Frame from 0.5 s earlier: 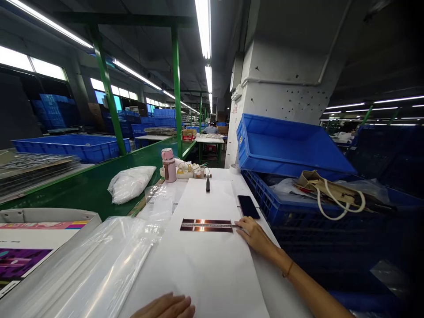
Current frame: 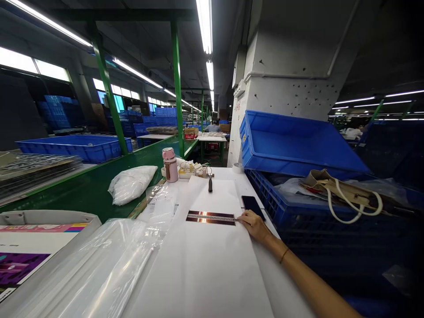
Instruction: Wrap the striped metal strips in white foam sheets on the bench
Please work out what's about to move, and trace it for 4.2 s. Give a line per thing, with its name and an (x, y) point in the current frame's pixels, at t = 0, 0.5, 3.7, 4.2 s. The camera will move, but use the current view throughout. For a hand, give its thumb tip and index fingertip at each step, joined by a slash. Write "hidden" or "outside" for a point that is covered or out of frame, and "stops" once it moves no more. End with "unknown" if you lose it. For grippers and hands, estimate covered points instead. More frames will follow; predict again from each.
white foam sheet: hidden (212, 250) (215, 211) (216, 206)
right hand: (240, 219)/(236, 222) (256, 230)/(243, 230) (232, 185)/(234, 185) (231, 184)/(234, 182)

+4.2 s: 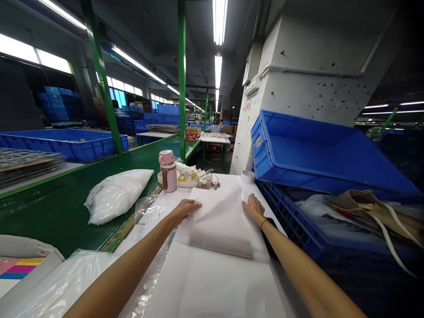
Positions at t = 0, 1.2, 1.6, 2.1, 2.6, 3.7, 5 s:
white foam sheet: (222, 223) (225, 221) (223, 225) (231, 313) outside outside outside
left hand: (205, 206)/(200, 208) (200, 207)/(199, 200) (218, 228)/(212, 236) (223, 310)/outside outside outside outside
right hand: (243, 200)/(247, 197) (244, 258)/(237, 240) (250, 254)/(238, 242) outside/(247, 316) outside outside outside

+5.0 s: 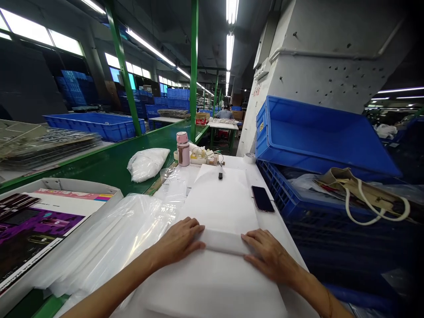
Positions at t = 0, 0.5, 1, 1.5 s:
white foam sheet: (223, 238) (223, 241) (225, 234) (214, 224)
left hand: (204, 245)/(207, 234) (202, 230)/(206, 234) (210, 232)/(213, 223) (209, 230)/(212, 211)
right hand: (248, 255)/(242, 241) (246, 239)/(243, 243) (250, 238)/(241, 239) (229, 232)/(221, 234)

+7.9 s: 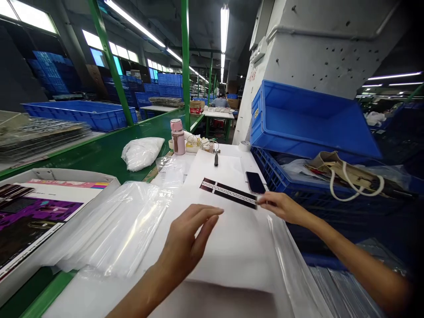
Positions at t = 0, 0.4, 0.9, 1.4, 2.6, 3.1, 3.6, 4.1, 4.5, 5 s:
striped copper metal strip: (229, 193) (218, 184) (219, 183) (221, 186) hidden hidden (220, 176) (220, 176) (215, 180) hidden
white foam sheet: (222, 225) (215, 215) (215, 216) (216, 221) (222, 184) (219, 174) (221, 174) (220, 176) (220, 171) (219, 177)
left hand: (211, 228)/(219, 219) (215, 255)/(223, 251) (205, 227)/(210, 221) (198, 191)/(204, 182) (215, 161)/(213, 162) (218, 148)/(215, 146) (219, 151)/(217, 149) (219, 154)/(216, 152) (222, 157)/(221, 156) (218, 185)/(216, 179)
right hand: (264, 205)/(260, 208) (241, 185)/(243, 186) (246, 286)/(226, 274) unknown

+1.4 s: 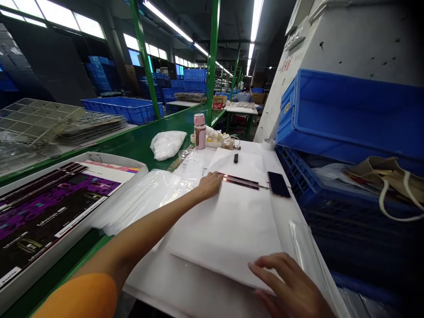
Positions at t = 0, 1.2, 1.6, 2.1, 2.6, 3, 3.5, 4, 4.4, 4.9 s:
striped copper metal strip: (240, 182) hidden hidden (239, 173) (239, 173) (233, 176) hidden hidden hidden hidden
white foam sheet: (232, 216) (243, 180) (238, 170) (240, 171) (238, 172) (239, 168) (238, 173) (239, 198) (243, 204) (242, 205)
left hand: (216, 185)/(222, 177) (236, 156)/(234, 157) (239, 144)/(235, 142) (239, 147)/(237, 145) (239, 150)/(236, 148) (243, 154)/(242, 152) (236, 181)/(234, 175) (235, 207)/(237, 201) (236, 201)/(241, 195) (233, 192)/(237, 186)

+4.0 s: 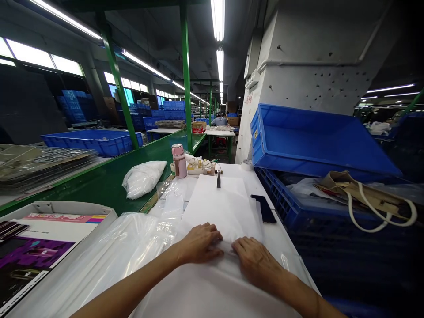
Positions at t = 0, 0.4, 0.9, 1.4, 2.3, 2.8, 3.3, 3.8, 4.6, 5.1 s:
white foam sheet: (225, 237) (229, 244) (229, 244) (231, 252) (222, 244) (217, 240) (222, 284) (221, 275) (223, 281) (224, 274)
left hand: (220, 251)/(223, 241) (221, 242)/(226, 232) (218, 229)/(222, 220) (214, 240)/(218, 248) (202, 254)/(205, 245) (196, 231)/(197, 220) (189, 284)/(196, 274) (199, 286)/(202, 260) (200, 288)/(206, 265) (205, 282)/(209, 262)
right hand: (246, 252)/(236, 250) (245, 267)/(236, 248) (248, 263)/(242, 247) (248, 234)/(242, 233) (251, 256)/(242, 253) (245, 251)/(237, 238) (251, 282)/(255, 298) (253, 289)/(243, 279) (255, 288)/(248, 291) (250, 288)/(242, 277)

